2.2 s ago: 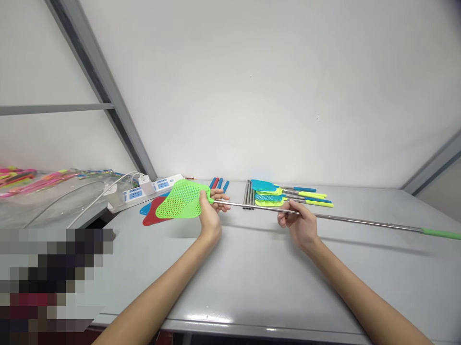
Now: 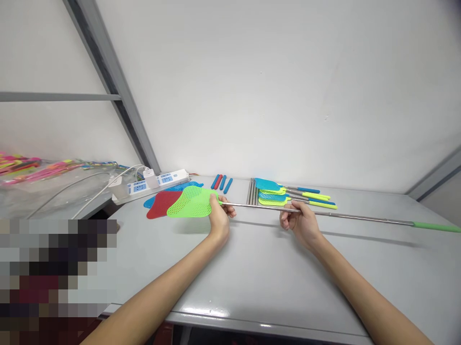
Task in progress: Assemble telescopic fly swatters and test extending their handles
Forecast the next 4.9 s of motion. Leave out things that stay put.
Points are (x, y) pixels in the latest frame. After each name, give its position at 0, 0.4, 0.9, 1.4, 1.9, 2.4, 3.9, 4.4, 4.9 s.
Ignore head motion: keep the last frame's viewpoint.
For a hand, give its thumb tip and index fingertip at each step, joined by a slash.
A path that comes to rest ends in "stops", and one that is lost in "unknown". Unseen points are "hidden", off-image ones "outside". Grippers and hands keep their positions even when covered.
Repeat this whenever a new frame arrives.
green telescopic fly swatter: (292, 211) (292, 210) (289, 214) (287, 216) (296, 224) (290, 221) (296, 226) (299, 229) (299, 233)
left hand: (214, 194)/(225, 202) (215, 196)/(225, 203) (212, 204)/(222, 211) (210, 208)/(220, 215) (216, 210)/(226, 218) (214, 211)/(229, 220) (220, 220)/(238, 227) (223, 219)/(240, 228) (228, 220)/(245, 228)
right hand: (292, 202)/(290, 217) (292, 202)/(288, 217) (289, 205)/(289, 224) (287, 208)/(290, 228) (277, 214)/(282, 236) (280, 213)/(284, 233) (274, 218)/(281, 242) (271, 220)/(278, 244) (269, 222)/(274, 249)

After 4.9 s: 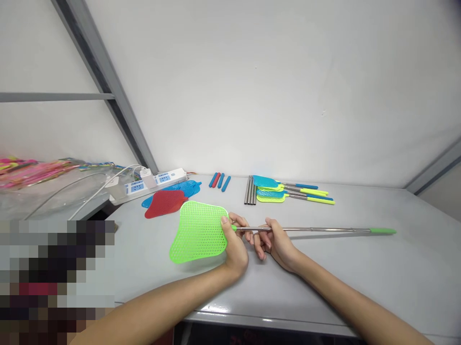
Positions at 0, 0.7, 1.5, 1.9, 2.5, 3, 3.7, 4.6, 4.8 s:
green telescopic fly swatter: (295, 229) (300, 231) (303, 230) (304, 226) (302, 221) (301, 222) (303, 219) (297, 217) (297, 217)
left hand: (225, 218)/(242, 226) (233, 217)/(251, 229) (235, 209)/(250, 223) (232, 208)/(247, 221) (230, 207)/(245, 219) (231, 207)/(245, 220) (230, 206)/(242, 217) stops
right hand: (266, 219)/(271, 245) (263, 220)/(268, 247) (264, 217)/(266, 238) (269, 211)/(272, 233) (276, 209)/(275, 231) (274, 210)/(275, 232) (277, 206)/(279, 226) (274, 207)/(274, 217) (274, 208)/(273, 217)

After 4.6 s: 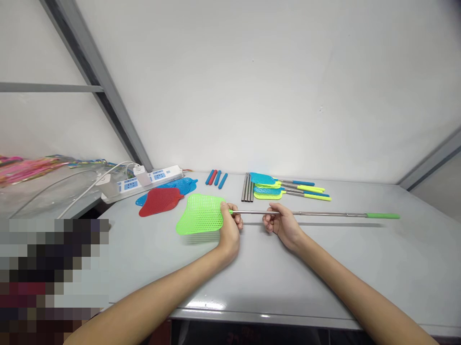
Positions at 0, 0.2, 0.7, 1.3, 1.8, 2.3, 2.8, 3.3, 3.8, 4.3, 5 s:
green telescopic fly swatter: (294, 214) (294, 214) (293, 216) (290, 218) (292, 223) (291, 225) (295, 227) (296, 226) (301, 223) stops
left hand: (224, 203)/(237, 213) (224, 202)/(238, 212) (222, 205)/(241, 215) (224, 209)/(242, 220) (224, 212)/(245, 223) (226, 214)/(249, 226) (231, 214)/(254, 226) (232, 213)/(256, 225) (242, 212)/(263, 227) (249, 211)/(262, 230) (249, 213)/(264, 210)
right hand: (271, 204)/(271, 214) (271, 205)/(270, 215) (268, 210)/(267, 231) (266, 215)/(271, 235) (262, 219)/(266, 240) (261, 221)/(263, 244) (259, 221)/(261, 246) (258, 219)/(259, 247) (260, 215)/(248, 227) (260, 214)/(255, 234) (264, 209)/(257, 227)

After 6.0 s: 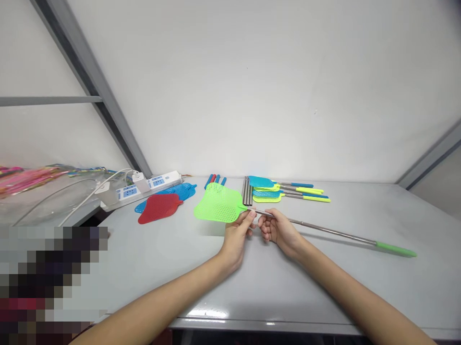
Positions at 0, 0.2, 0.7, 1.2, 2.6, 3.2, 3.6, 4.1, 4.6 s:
green telescopic fly swatter: (301, 223) (302, 222) (303, 224) (298, 221) (303, 223) (303, 226) (304, 228) (295, 204) (286, 199)
left hand: (254, 214)/(257, 211) (253, 214)/(254, 211) (251, 214)/(250, 214) (247, 212)/(256, 210) (235, 209)/(246, 225) (236, 211)/(246, 231) (244, 210)/(246, 227) (235, 204)/(236, 220) (224, 204)/(225, 218)
right hand: (266, 210)/(260, 224) (266, 210)/(260, 222) (265, 211)/(259, 224) (263, 212)/(258, 226) (262, 211)/(266, 234) (260, 214)/(263, 235) (260, 213)/(261, 235) (278, 199)/(291, 215) (305, 189)/(309, 200)

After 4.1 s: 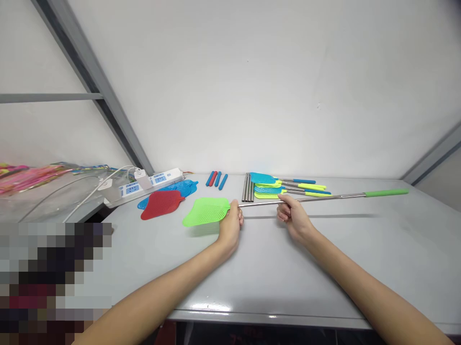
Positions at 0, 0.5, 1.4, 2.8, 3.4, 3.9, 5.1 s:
green telescopic fly swatter: (297, 200) (287, 195) (263, 202) (256, 221) (258, 223) (259, 225) (259, 231)
left hand: (236, 201)/(237, 217) (225, 200)/(226, 214) (209, 193)/(218, 195) (216, 210)/(221, 222) (219, 214)/(222, 224) (222, 217)/(224, 227) (231, 217)/(235, 231)
right hand: (280, 195)/(293, 211) (307, 185)/(312, 196) (312, 194)/(320, 199) (303, 208)/(309, 218) (302, 209)/(308, 218) (300, 211)/(306, 220) (291, 213)/(296, 222)

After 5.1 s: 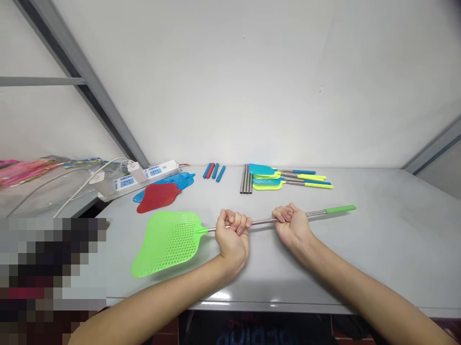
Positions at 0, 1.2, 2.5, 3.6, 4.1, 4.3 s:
green telescopic fly swatter: (256, 222) (258, 228) (265, 215) (277, 213) (277, 194) (277, 193)
left hand: (227, 209)/(231, 224) (238, 212)/(242, 228) (238, 206)/(249, 217) (281, 225)/(282, 208) (239, 196)/(249, 196) (231, 190)/(238, 189)
right hand: (289, 205)/(294, 213) (279, 213)/(284, 223) (287, 202)/(284, 201) (297, 191)/(299, 189) (308, 185)/(311, 187) (303, 186)/(308, 187)

